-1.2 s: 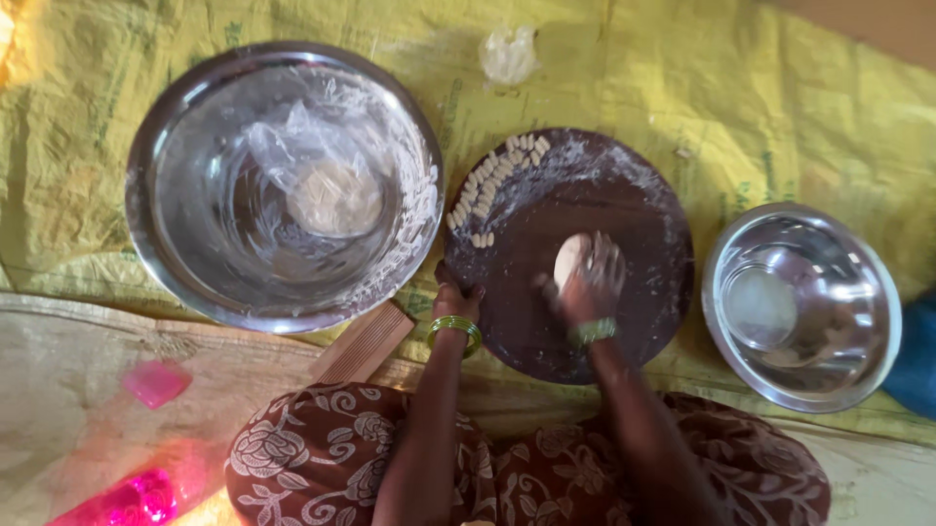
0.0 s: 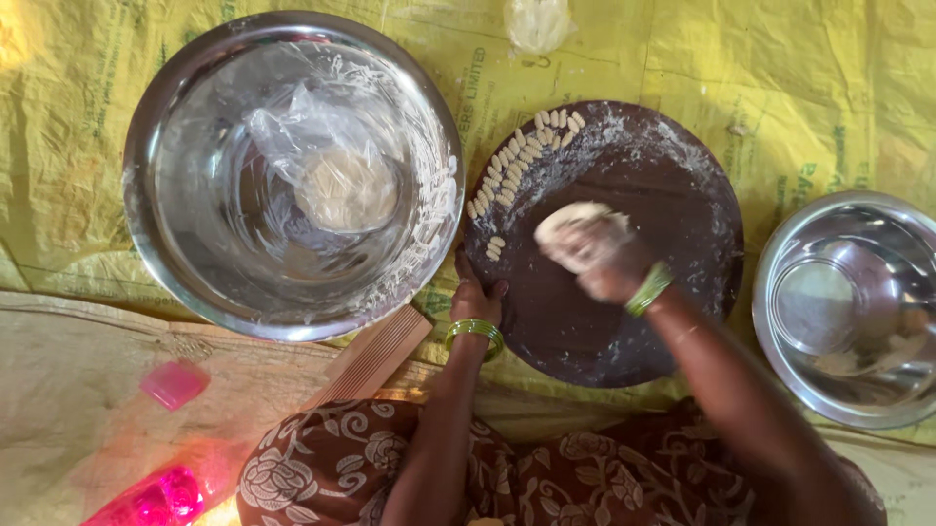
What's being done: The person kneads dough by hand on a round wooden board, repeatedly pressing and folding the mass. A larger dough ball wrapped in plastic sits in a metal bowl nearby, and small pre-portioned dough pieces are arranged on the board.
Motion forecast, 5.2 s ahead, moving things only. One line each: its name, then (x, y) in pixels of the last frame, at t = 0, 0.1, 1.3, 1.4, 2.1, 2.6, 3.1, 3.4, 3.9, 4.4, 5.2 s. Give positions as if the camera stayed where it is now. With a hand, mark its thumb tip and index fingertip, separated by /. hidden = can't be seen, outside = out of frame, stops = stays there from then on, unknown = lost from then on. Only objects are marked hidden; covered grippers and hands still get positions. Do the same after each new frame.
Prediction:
unwrapped lump of white dough: (575, 232) (636, 189) (554, 323) (586, 307) (597, 296) (609, 225) (582, 350) (621, 247) (600, 308) (629, 296) (623, 224)
left hand: (504, 285)/(450, 247) (503, 286)/(450, 250) (476, 273)/(459, 260) (478, 272)/(458, 259) (475, 275)/(459, 260) (481, 280)/(459, 266) (476, 275)/(458, 265) (481, 278)/(462, 268) (476, 278)/(458, 267) (473, 270)/(456, 264) (478, 288)/(464, 289)
right hand: (581, 262)/(562, 243) (637, 227)/(636, 185) (573, 324)/(559, 296) (621, 295)/(596, 277) (549, 303)/(596, 263) (594, 185)/(616, 194) (534, 397)/(559, 345) (538, 333)/(593, 254) (586, 346)/(593, 337) (599, 313)/(645, 298) (604, 204)/(629, 215)

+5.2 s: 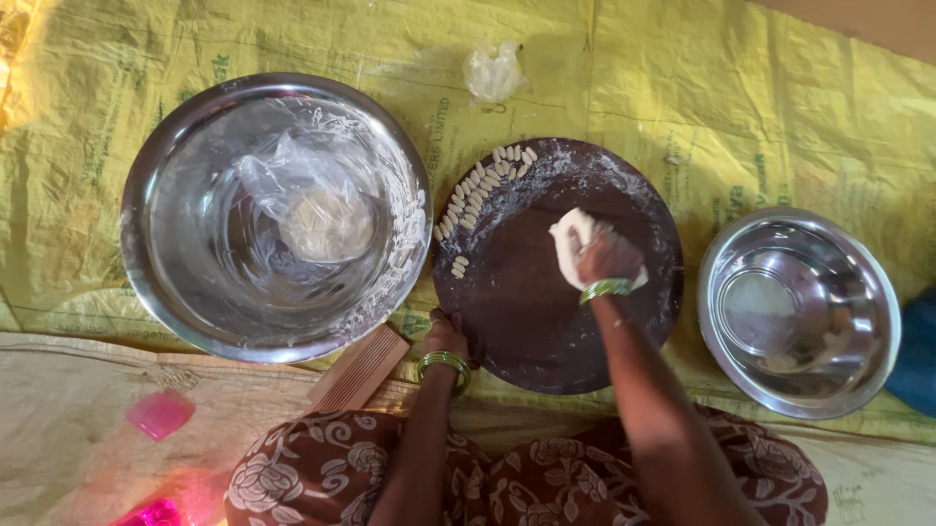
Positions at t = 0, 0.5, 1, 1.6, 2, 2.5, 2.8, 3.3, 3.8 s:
unwrapped lump of white dough: (588, 250) (529, 363) (575, 311) (539, 276) (547, 223) (533, 328) (537, 329) (613, 301) (602, 324)
left hand: (457, 315)/(445, 317) (454, 311)/(446, 313) (458, 311)/(447, 314) (468, 315)/(426, 283) (471, 313)/(430, 281) (468, 304)/(432, 275) (472, 310)/(432, 279) (470, 306)/(432, 275) (467, 301)/(427, 272)
right hand: (569, 233)/(593, 242) (513, 385)/(515, 352) (576, 287)/(585, 298) (504, 296)/(508, 252) (522, 197)/(538, 200) (494, 392)/(508, 336) (521, 354)/(519, 350) (656, 280)/(631, 273) (587, 348)/(611, 314)

